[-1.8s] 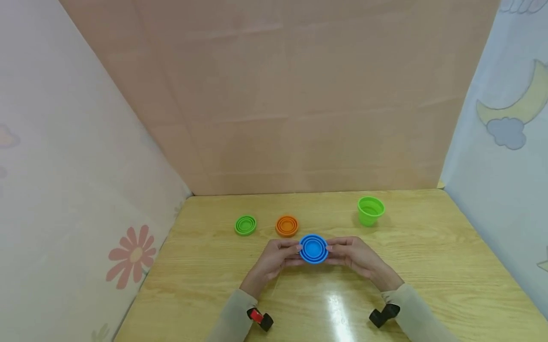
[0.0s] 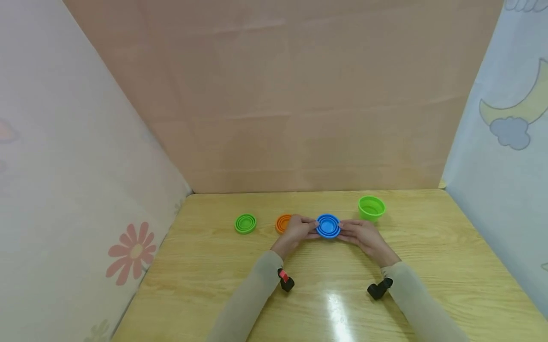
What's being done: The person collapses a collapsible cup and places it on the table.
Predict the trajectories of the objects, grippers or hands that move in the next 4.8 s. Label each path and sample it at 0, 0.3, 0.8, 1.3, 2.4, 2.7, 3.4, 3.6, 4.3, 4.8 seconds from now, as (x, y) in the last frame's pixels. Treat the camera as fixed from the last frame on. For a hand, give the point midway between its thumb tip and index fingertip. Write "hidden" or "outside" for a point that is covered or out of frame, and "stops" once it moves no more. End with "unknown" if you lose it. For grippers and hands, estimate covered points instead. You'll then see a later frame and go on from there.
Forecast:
left hand: (324, 226) (325, 224) (325, 225) (324, 226) (332, 218) (343, 221) (366, 213) (373, 212) (373, 211) (365, 216)
right hand: (346, 226) (345, 224) (347, 225) (347, 225) (366, 230) (381, 229) (387, 219) (388, 215) (384, 213) (378, 218)

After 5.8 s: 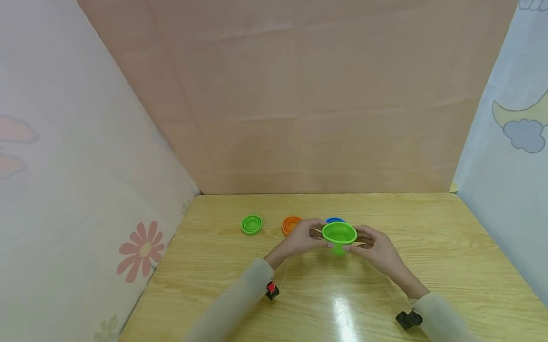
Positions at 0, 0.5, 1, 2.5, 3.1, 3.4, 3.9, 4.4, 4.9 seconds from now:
large green collapsible cup: (339, 237) (323, 245) (318, 244) (317, 250) stops
left hand: (339, 240) (324, 249) (317, 246) (309, 246) (312, 242) (313, 247) stops
right hand: (353, 240) (336, 250) (331, 247) (331, 246) (331, 251) (329, 254) (333, 248) (333, 252) (331, 254)

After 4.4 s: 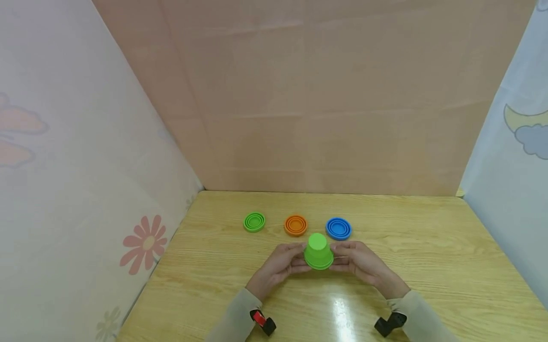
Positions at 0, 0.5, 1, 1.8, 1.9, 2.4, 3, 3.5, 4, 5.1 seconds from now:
left hand: (314, 249) (314, 251) (317, 252) (320, 259) (319, 260) (318, 257) (313, 250) (315, 251) (318, 255) (318, 255)

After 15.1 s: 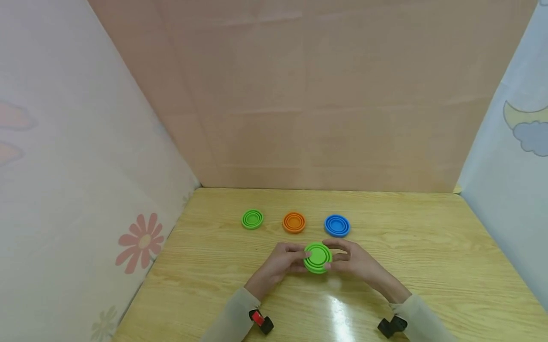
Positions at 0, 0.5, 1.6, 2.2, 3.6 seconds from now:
large green collapsible cup: (318, 257) (319, 256) (325, 250) (324, 253) (336, 245)
left hand: (317, 256) (317, 257) (320, 250) (319, 250) (333, 242)
right hand: (329, 257) (326, 257) (334, 252) (338, 250) (353, 247)

